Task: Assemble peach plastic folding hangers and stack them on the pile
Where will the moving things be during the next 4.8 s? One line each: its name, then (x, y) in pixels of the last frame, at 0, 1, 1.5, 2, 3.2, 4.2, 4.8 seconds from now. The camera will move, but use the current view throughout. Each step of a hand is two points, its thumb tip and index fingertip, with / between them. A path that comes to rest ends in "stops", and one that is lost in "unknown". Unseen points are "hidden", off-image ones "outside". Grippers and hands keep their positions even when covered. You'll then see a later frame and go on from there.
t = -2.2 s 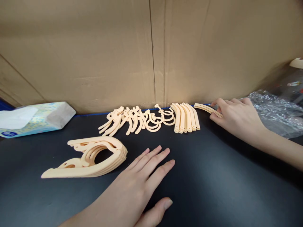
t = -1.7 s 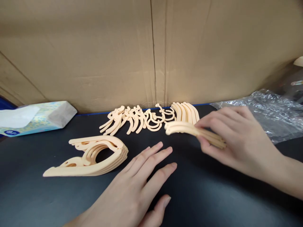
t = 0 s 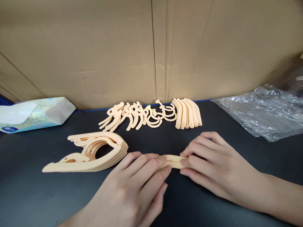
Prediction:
short S-shaped peach hanger piece: hidden hidden hidden hidden hidden (134, 112) (143, 105)
short S-shaped peach hanger piece: hidden hidden hidden hidden hidden (142, 112) (148, 110)
left hand: (162, 179)/(176, 170) (153, 150)/(154, 149) (128, 107)/(137, 107) (129, 108)/(136, 110) (126, 109)/(127, 115) (137, 106)/(133, 109) (142, 108)/(133, 116)

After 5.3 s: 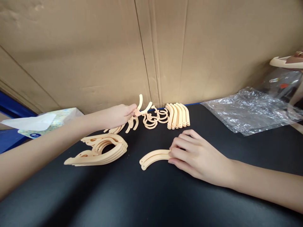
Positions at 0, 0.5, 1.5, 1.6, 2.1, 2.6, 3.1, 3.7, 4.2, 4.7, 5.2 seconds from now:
short S-shaped peach hanger piece: (138, 110) (156, 153) (144, 178) (144, 178) (146, 180) (147, 180) (147, 178) (146, 175) stops
short S-shaped peach hanger piece: (142, 113) (161, 162) (144, 191) (144, 191) (150, 186) (148, 185) (148, 183) (147, 181) stops
left hand: (135, 113)/(129, 117) (129, 178)/(157, 162) (119, 200)/(146, 184) (124, 201)/(146, 185) (126, 207)/(150, 188) (134, 202)/(148, 184) (129, 192)/(143, 186) (132, 190)/(142, 183) (131, 190)/(142, 183) (132, 188)/(142, 183) (131, 191)/(139, 182)
right hand: (170, 157)/(176, 160) (171, 154)/(175, 156) (171, 154)/(172, 156) (170, 160)/(172, 158) (171, 185)/(172, 190) (172, 181)/(174, 187) (169, 185)/(170, 187) (168, 186)/(164, 185) (168, 184)/(163, 183) stops

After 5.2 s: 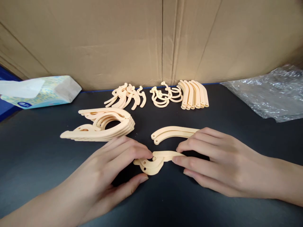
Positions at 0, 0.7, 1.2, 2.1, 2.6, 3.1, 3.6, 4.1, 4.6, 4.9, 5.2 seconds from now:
peach plastic hanger hook: hidden hidden hidden hidden hidden hidden hidden (166, 95) (167, 106) (183, 150) (179, 173)
left hand: (141, 170)/(151, 162) (140, 170)/(153, 163) (140, 170)/(153, 163) (139, 169)/(153, 164) (139, 174)/(154, 168) (135, 176)/(152, 176) (135, 175)/(152, 177) (135, 176)/(151, 180) (136, 176)/(151, 178) (135, 172)/(151, 168) (134, 168)/(152, 162)
right hand: (188, 167)/(178, 164) (186, 164)/(176, 160) (186, 165)/(175, 159) (187, 163)/(177, 161) (188, 163)/(177, 161) (196, 141)/(183, 133) (169, 97)/(171, 99) (165, 96)/(169, 100) (181, 111)/(185, 113) (207, 157)/(200, 156) (208, 179)/(200, 180)

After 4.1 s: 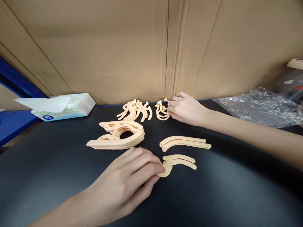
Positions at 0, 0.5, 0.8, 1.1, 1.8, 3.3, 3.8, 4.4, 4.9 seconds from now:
peach plastic hanger hook: (170, 110) (174, 119) (188, 154) (186, 173) (185, 181) (214, 216) (210, 210) (204, 187) (193, 144)
left hand: (153, 174)/(166, 176) (154, 174)/(166, 175) (152, 171)/(166, 167) (151, 168)/(166, 162) (152, 172)/(174, 153) (174, 219)/(182, 203) (180, 212)/(179, 215) (177, 212)/(185, 208) (184, 170)/(189, 168)
right hand: (170, 111)/(173, 113) (185, 123)/(187, 124) (207, 158)/(202, 157) (209, 176)/(204, 178) (213, 182)/(198, 181) (222, 189)/(206, 191) (221, 188)/(200, 183) (209, 180)/(195, 176) (193, 153)/(183, 154)

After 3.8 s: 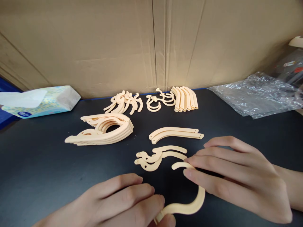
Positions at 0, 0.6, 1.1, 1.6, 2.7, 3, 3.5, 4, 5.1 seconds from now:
long peach hanger arm: (177, 134) (177, 134) (177, 134) (177, 134) (177, 134) (177, 134) (176, 138) (181, 152) (136, 170)
short S-shaped peach hanger piece: (158, 150) (158, 150) (158, 150) (165, 148) (176, 179) (175, 193) stops
short S-shaped peach hanger piece: (161, 156) (161, 156) (161, 156) (168, 154) (181, 189) (180, 203) stops
peach plastic hanger hook: (194, 206) (190, 181) (179, 135) (189, 117) (183, 124) stops
left hand: (163, 209)/(163, 211) (161, 209)/(169, 204) (170, 164)/(175, 161) (163, 162)/(171, 157) (181, 208)/(187, 198) (180, 204)/(186, 173) (156, 152)/(152, 154) (154, 150)/(151, 154) (154, 136)/(161, 139)
right hand: (207, 181)/(186, 177) (196, 174)/(180, 170) (178, 146)/(168, 147) (190, 120)/(182, 120) (181, 128)/(177, 129) (182, 128)/(178, 129) (181, 128)/(178, 130) (182, 127)/(178, 131) (183, 126)/(178, 128)

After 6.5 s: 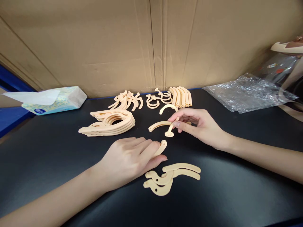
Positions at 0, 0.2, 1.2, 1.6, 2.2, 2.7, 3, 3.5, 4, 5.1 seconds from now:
long peach hanger arm: (145, 158) (146, 152) (144, 142) (146, 141) (149, 143) (147, 143) (147, 142) (145, 142) (145, 142) (137, 142)
peach plastic hanger hook: (173, 119) (174, 119) (173, 122) (174, 122) (173, 123) (172, 125) (172, 125) (172, 124) (173, 124) (168, 146)
left hand: (163, 154)/(157, 151) (162, 151)/(158, 148) (156, 145)/(159, 142) (156, 144)/(161, 142) (160, 148)/(164, 142) (160, 146)/(163, 142) (159, 146)/(162, 142) (158, 145)/(160, 142) (157, 145)/(160, 143) (155, 140)/(155, 140)
right hand: (172, 124)/(169, 124) (173, 123)/(170, 124) (172, 126)/(172, 129) (173, 128)/(173, 130) (172, 127)/(171, 127) (171, 134)/(169, 131) (171, 132)/(170, 132) (170, 132)/(171, 134) (170, 132)/(171, 134) (167, 151)/(168, 156)

